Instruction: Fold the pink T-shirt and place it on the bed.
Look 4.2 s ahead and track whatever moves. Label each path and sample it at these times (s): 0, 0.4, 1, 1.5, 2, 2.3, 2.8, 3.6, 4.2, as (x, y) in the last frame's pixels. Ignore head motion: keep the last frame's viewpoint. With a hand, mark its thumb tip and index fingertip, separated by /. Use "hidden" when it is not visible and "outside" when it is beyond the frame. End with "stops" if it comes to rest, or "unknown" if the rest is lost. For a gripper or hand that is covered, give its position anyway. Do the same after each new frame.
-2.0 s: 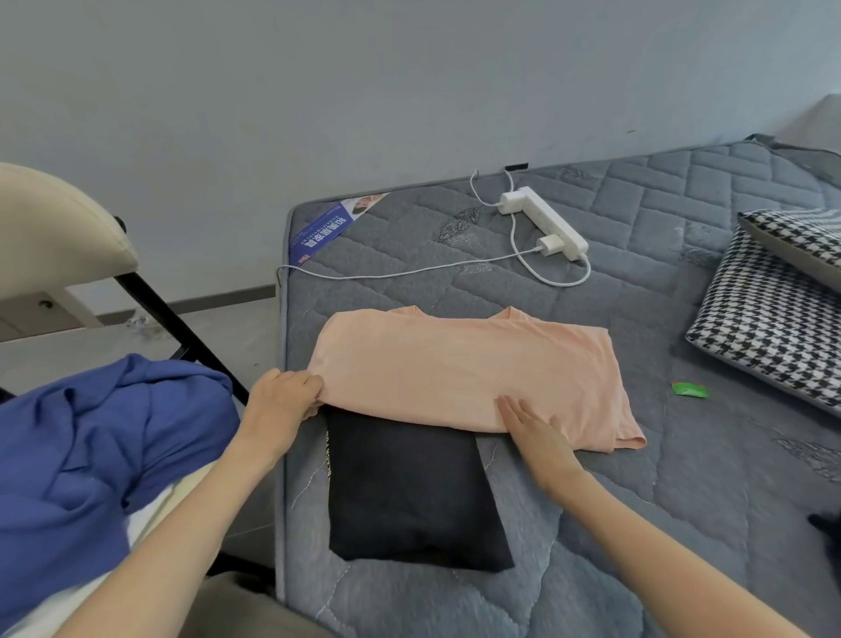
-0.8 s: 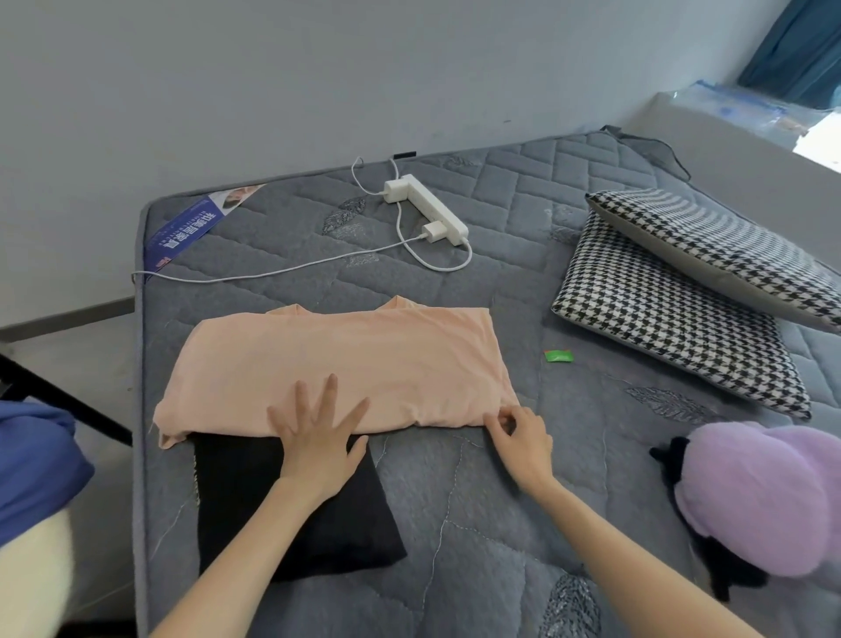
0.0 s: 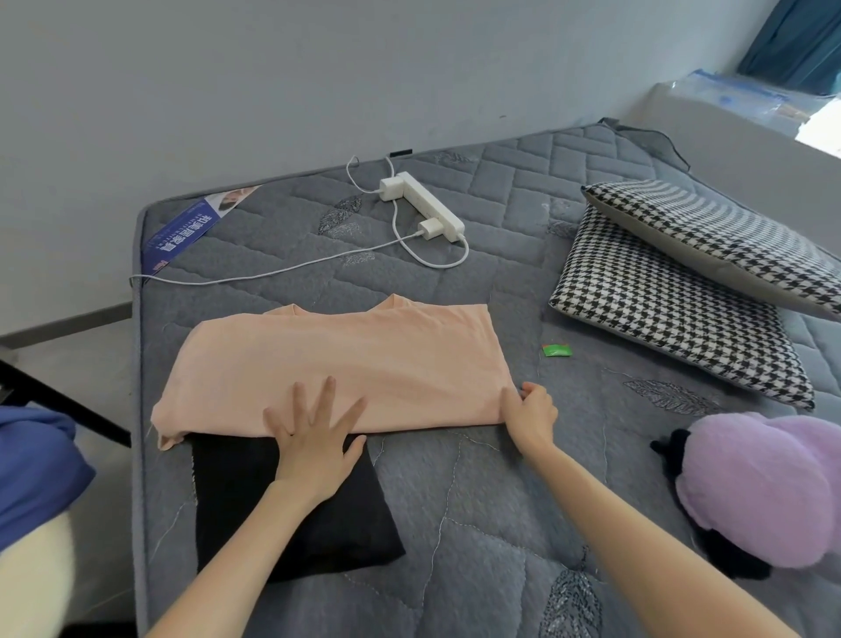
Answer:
pink T-shirt: (339, 368) (335, 370) (342, 370) (295, 364) (296, 368) (289, 369) (290, 374) (294, 379) (298, 368)
left hand: (365, 431)/(362, 389) (364, 432)/(361, 392) (361, 424)/(364, 383) (280, 400)/(292, 374) (327, 370)/(281, 360) (310, 391)/(275, 374) (342, 358)/(339, 326) (339, 376)/(331, 339) (317, 372)/(313, 340)
right hand: (507, 386)/(515, 391) (468, 363)/(493, 374) (483, 346)/(480, 351) (333, 342)/(331, 325) (375, 431)/(385, 404) (400, 424)/(394, 416) (393, 365)/(389, 340) (401, 338)/(412, 322) (381, 331)/(379, 335)

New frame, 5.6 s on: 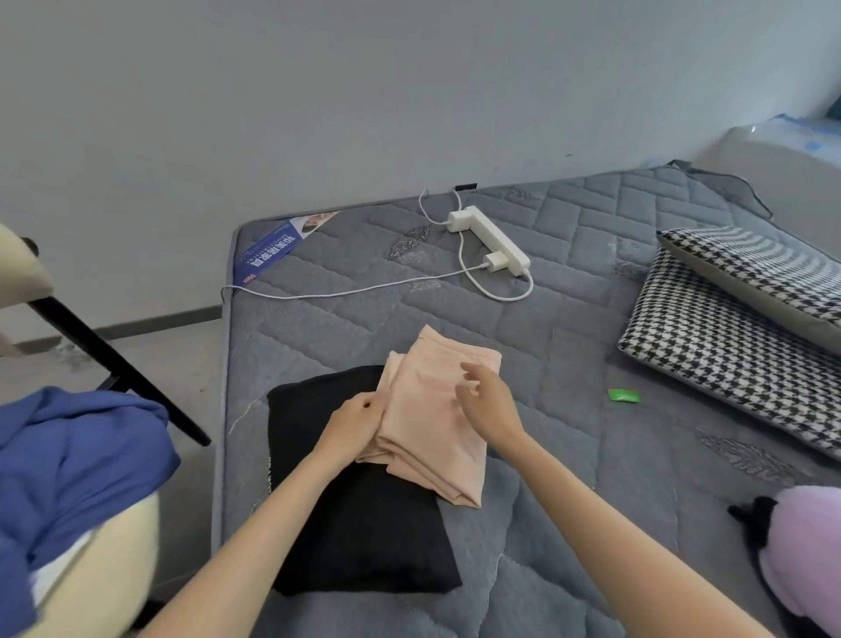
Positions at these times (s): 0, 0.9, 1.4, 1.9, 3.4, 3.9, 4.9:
pink T-shirt: (434, 413) (426, 406) (419, 400) (418, 400) (359, 436) (321, 508) (315, 492)
left hand: (387, 387)/(386, 390) (425, 412)/(416, 382) (458, 491)/(474, 449) (457, 496)/(479, 470) (325, 381)/(330, 386) (293, 453)/(280, 451) (311, 427)/(298, 394)
right hand: (460, 384)/(461, 361) (484, 389)/(482, 375) (481, 368)/(483, 379) (490, 368)/(490, 378) (403, 357)/(417, 339) (384, 425)/(399, 422) (359, 431)/(363, 391)

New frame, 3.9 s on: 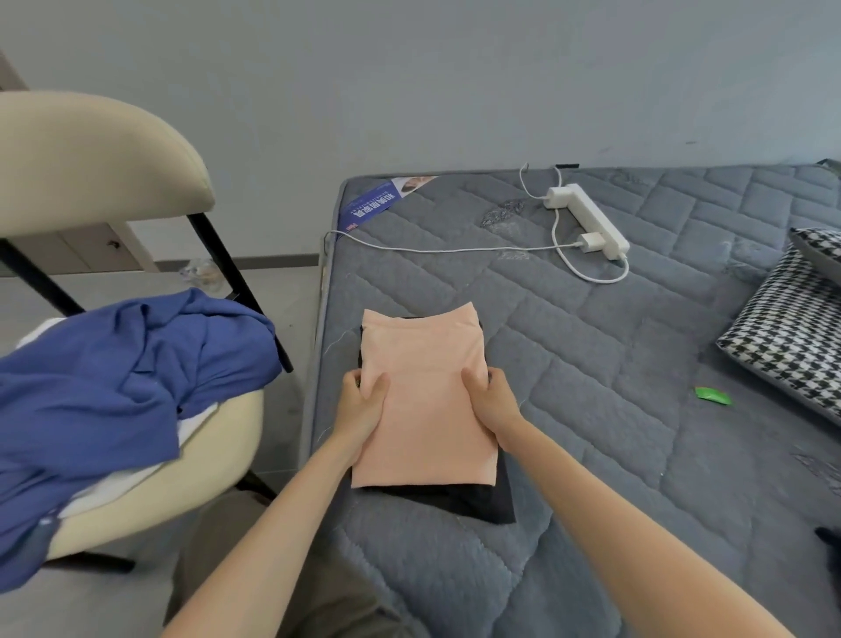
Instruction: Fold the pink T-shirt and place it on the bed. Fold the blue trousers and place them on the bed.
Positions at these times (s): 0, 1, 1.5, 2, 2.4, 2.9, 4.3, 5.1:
pink T-shirt: (424, 400) (417, 389) (417, 383) (398, 397) stops
blue trousers: (118, 381) (118, 381) (118, 381) (118, 381) (118, 381) (118, 381) (105, 373) (34, 388)
left hand: (384, 372)/(371, 371) (399, 357)/(391, 327) (399, 361)/(384, 332) (400, 404)/(380, 371) (377, 398)/(368, 361) (145, 400)/(118, 359) outside unknown
right hand: (465, 367)/(476, 370) (440, 368)/(448, 336) (443, 364)/(452, 334) (451, 411)/(459, 375) (449, 392)/(441, 369) (256, 361)/(246, 338) outside outside

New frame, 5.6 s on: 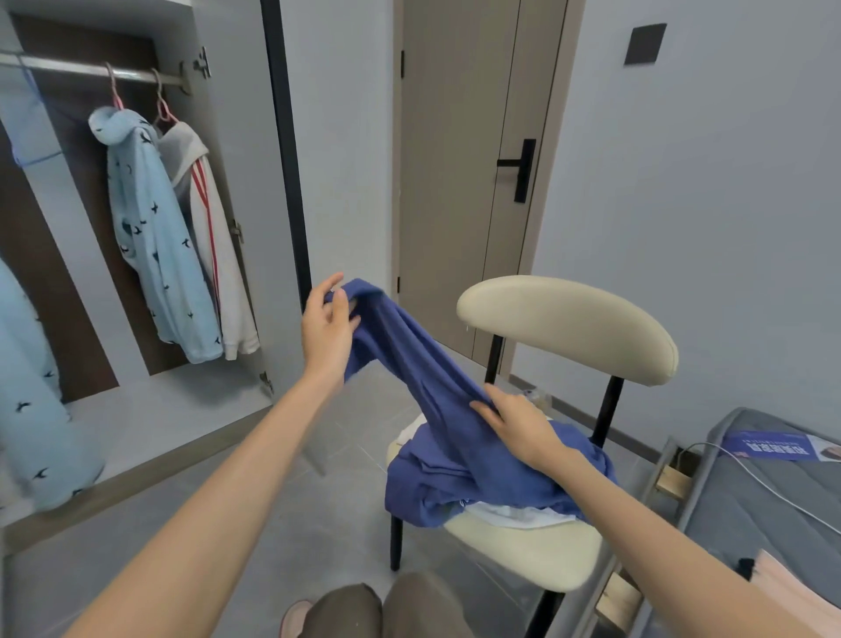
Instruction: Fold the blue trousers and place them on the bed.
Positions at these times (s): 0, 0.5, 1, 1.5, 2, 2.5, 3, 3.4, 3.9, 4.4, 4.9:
blue trousers: (460, 421) (485, 408) (476, 445) (424, 446) (393, 416) (288, 446) (234, 430) (233, 455) (212, 462) (210, 458) (180, 442)
left hand: (345, 289)/(342, 273) (459, 402)/(423, 334) (415, 352)/(406, 327) (375, 295)/(373, 277) (320, 322)/(294, 271) (206, 299)/(194, 262) (165, 235)/(168, 209) (121, 291)/(69, 229) (32, 299)/(52, 303) outside outside
right hand: (473, 401)/(492, 414) (460, 257)/(455, 273) (458, 321)/(453, 318) (443, 383)/(467, 399) (361, 249)/(358, 272) (274, 326)/(292, 335) (210, 377)/(234, 352) (247, 353)/(289, 356) (243, 322)/(284, 311) (247, 310)/(269, 306) (168, 232)/(189, 241)

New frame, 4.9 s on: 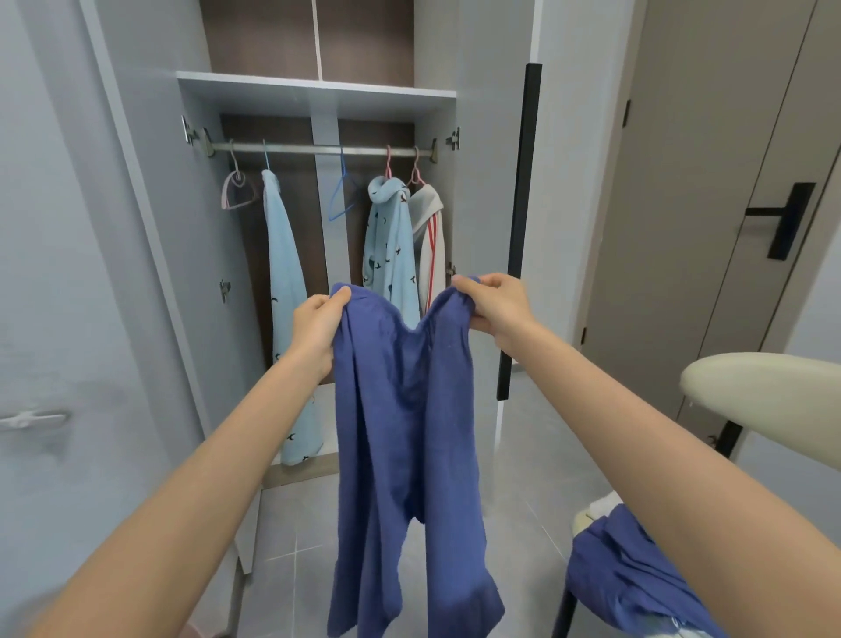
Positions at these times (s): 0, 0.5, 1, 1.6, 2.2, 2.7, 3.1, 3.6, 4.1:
blue trousers: (407, 447) (405, 477) (409, 484) (428, 472) (408, 472) (402, 480) (411, 471) (434, 452) (477, 397)
left hand: (345, 288)/(346, 301) (370, 314)/(369, 323) (407, 326)/(408, 334) (423, 327)/(423, 322) (383, 307)/(395, 317) (366, 307)/(375, 317) (349, 302)/(353, 308) (400, 319)/(400, 324) (465, 279)/(468, 282)
right hand: (454, 282)/(468, 290) (462, 328)/(467, 331) (422, 333)/(416, 333) (425, 309)/(418, 311) (416, 401)/(417, 381) (450, 364)/(472, 349) (444, 291)/(451, 289) (471, 327)/(471, 325) (527, 285)/(525, 284)

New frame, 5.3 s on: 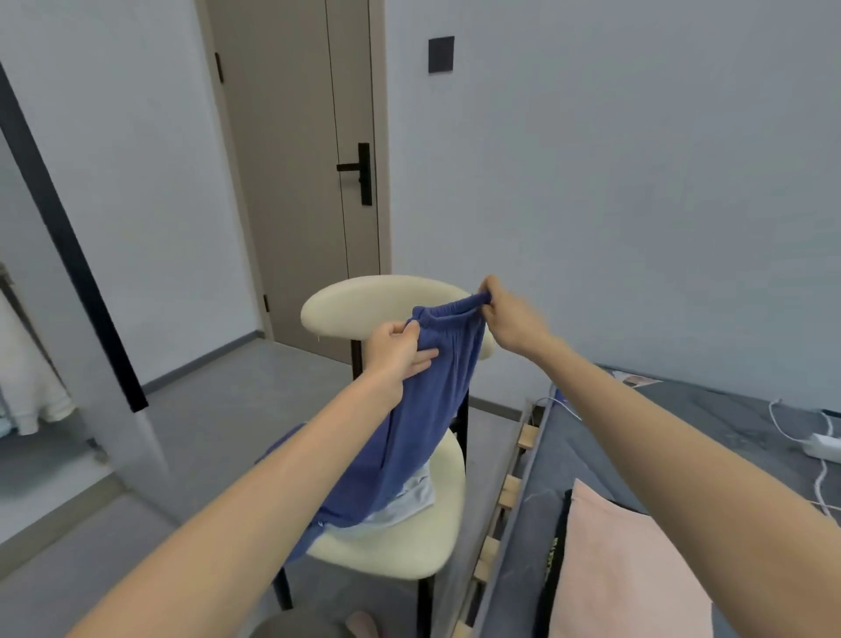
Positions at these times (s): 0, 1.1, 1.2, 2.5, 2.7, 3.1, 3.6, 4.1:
blue trousers: (401, 428) (344, 475) (346, 476) (366, 484) (364, 483) (362, 483) (375, 481) (407, 479)
left hand: (415, 323)/(420, 327) (331, 466)/(331, 486) (340, 477)/(334, 495) (426, 549)/(424, 554) (423, 566)/(412, 574) (431, 553)/(414, 578) (437, 532)/(436, 536) (502, 532)/(501, 527)
right hand: (490, 303)/(483, 301) (382, 426)/(388, 413) (394, 433)/(403, 428) (481, 450)/(478, 457) (476, 463)/(481, 465) (455, 475)/(456, 489) (467, 446)/(467, 456) (530, 438)/(529, 446)

